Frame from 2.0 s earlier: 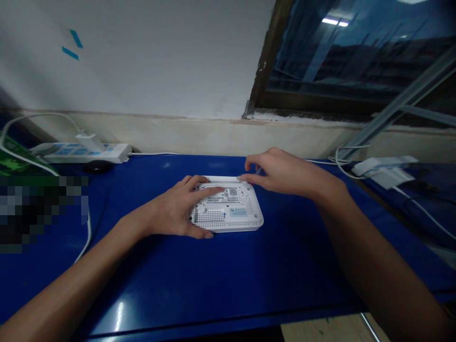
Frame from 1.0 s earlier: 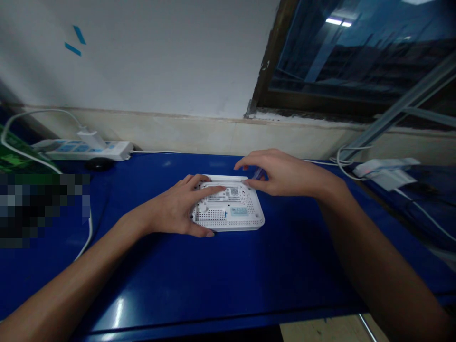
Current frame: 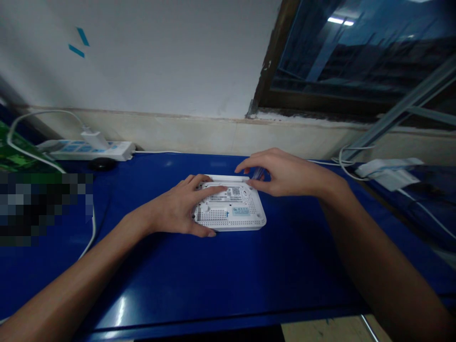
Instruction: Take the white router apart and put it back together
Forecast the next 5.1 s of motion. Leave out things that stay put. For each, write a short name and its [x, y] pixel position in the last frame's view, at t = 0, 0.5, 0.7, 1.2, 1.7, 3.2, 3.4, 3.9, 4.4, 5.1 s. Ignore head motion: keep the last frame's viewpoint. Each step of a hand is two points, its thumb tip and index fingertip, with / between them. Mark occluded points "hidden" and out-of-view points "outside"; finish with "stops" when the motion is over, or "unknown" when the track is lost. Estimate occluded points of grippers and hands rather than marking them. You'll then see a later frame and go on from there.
right hand: [251, 181]/[236, 174] [247, 180]/[237, 172] [250, 174]/[238, 172] [254, 175]/[234, 168] [254, 177]/[233, 167] [246, 176]/[239, 174] [252, 175]/[237, 172] [253, 176]/[235, 170] [253, 176]/[236, 170] [247, 171]/[240, 170]

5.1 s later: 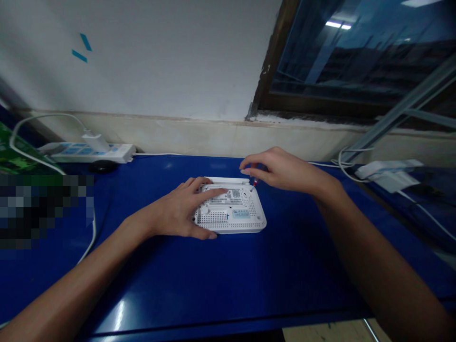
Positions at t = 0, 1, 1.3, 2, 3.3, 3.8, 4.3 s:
small screwdriver with translucent purple handle: [259, 174] [260, 173] [260, 173] [259, 172] [259, 173] [262, 173] [267, 170]
right hand: [247, 173]/[240, 172] [252, 176]/[237, 171] [250, 174]/[238, 174] [249, 177]/[239, 173] [251, 174]/[237, 171] [257, 181]/[238, 172] [261, 177]/[242, 165]

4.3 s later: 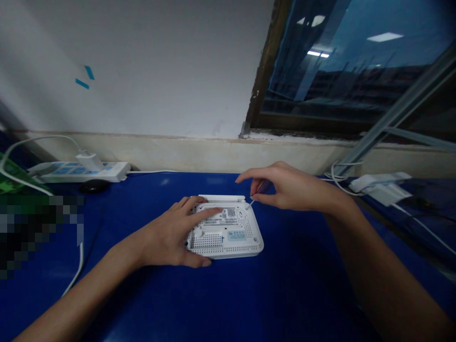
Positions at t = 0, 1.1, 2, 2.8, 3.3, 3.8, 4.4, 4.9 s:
white router: [225, 226] [225, 227] [223, 226] [223, 226] [224, 227] [219, 228] [216, 228] [216, 230]
small screwdriver with translucent purple handle: [261, 189] [251, 191] [255, 192] [254, 192] [256, 194] [279, 182] [303, 179] [297, 174]
left hand: [206, 265]/[223, 209] [205, 266]/[221, 209] [205, 264]/[222, 208] [206, 265]/[222, 209] [206, 265]/[223, 209] [238, 223]/[238, 199] [265, 216]/[264, 216] [260, 229]/[258, 205]
right hand: [255, 196]/[236, 184] [239, 192]/[230, 187] [248, 194]/[231, 174] [248, 194]/[233, 179] [250, 202]/[243, 172] [263, 187]/[273, 155] [293, 187]/[295, 161] [285, 184]/[295, 165]

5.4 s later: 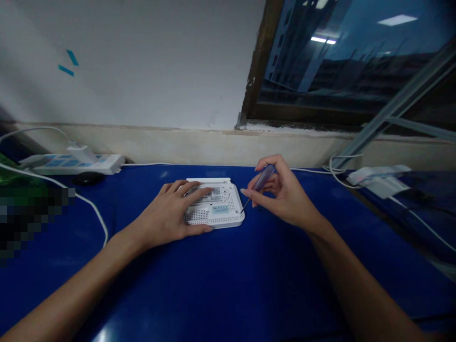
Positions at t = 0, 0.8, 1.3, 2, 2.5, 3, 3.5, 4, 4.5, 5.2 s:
small screwdriver with translucent purple handle: [261, 181] [247, 200] [251, 200] [250, 203] [249, 201] [252, 200] [254, 201] [253, 201] [253, 200] [251, 198]
left hand: [210, 230]/[214, 190] [212, 229]/[213, 192] [219, 235]/[220, 196] stops
right hand: [246, 194]/[256, 173] [234, 198]/[225, 186] [242, 205]/[225, 174] [241, 205]/[225, 185] [240, 201]/[223, 185] [242, 201]/[228, 185] [244, 203]/[230, 179] stops

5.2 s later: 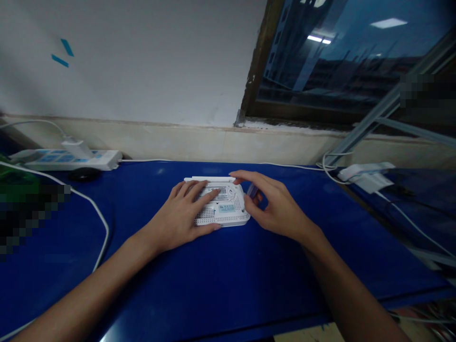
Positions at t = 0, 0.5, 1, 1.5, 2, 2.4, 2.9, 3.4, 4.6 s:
small screwdriver with translucent purple handle: [252, 192] [253, 196] [255, 192] [254, 194] [253, 194] [247, 192] [249, 193] [251, 194] [263, 184]
right hand: [246, 196]/[231, 176] [245, 197]/[233, 180] [246, 196]/[235, 179] [248, 198]/[233, 176] [244, 195]/[233, 176] [243, 197]/[233, 178] [243, 199]/[232, 177] [244, 197]/[238, 187] [252, 193]/[251, 162]

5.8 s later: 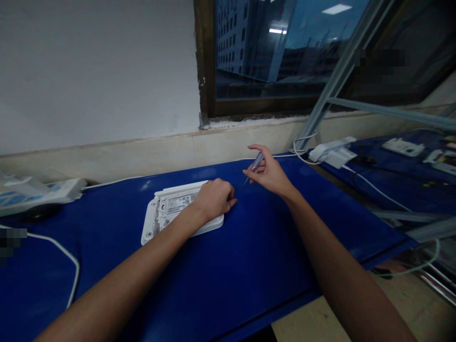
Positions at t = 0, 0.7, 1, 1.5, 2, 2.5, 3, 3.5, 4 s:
small screwdriver with translucent purple handle: [254, 165] [238, 168] [234, 170] [210, 191] [201, 210] [208, 211] [210, 203] [206, 206] [206, 206]
left hand: [235, 200]/[232, 200] [166, 216]/[180, 200] [172, 221]/[175, 207] [190, 243]/[190, 203] [189, 243]/[190, 203] unknown
right hand: [244, 174]/[248, 149] [225, 177]/[238, 152] [220, 178]/[235, 152] [201, 206]/[205, 173] [192, 219]/[183, 206] [193, 213]/[188, 203] [201, 210]/[192, 193] [203, 212]/[186, 196] [202, 209]/[185, 194]

